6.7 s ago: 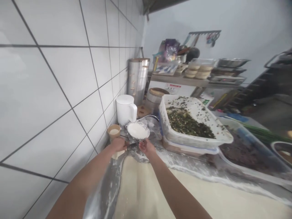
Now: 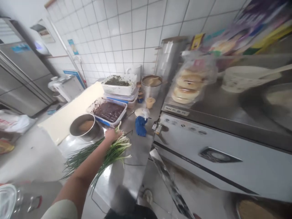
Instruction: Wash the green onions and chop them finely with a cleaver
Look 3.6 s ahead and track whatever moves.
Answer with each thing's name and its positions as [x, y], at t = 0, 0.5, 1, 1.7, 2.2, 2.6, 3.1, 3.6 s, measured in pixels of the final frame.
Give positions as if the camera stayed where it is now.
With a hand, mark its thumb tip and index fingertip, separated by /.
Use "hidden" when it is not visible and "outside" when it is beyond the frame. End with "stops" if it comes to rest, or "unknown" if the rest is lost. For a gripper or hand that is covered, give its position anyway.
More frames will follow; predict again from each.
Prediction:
steel cleaver: hidden [151, 158] [145, 154] [141, 153] [132, 151] [126, 146] [127, 140] [148, 157]
bunch of green onions: [101, 154] [101, 154] [101, 157] [98, 153] [97, 155] [98, 157] [97, 155] [106, 150]
left hand: [122, 133]/[115, 132] [121, 154]/[119, 140] [116, 153]/[119, 142] [121, 160]/[121, 139] [121, 160]/[120, 143] [120, 159]/[120, 149] [119, 157]/[119, 146] [135, 152]/[128, 134]

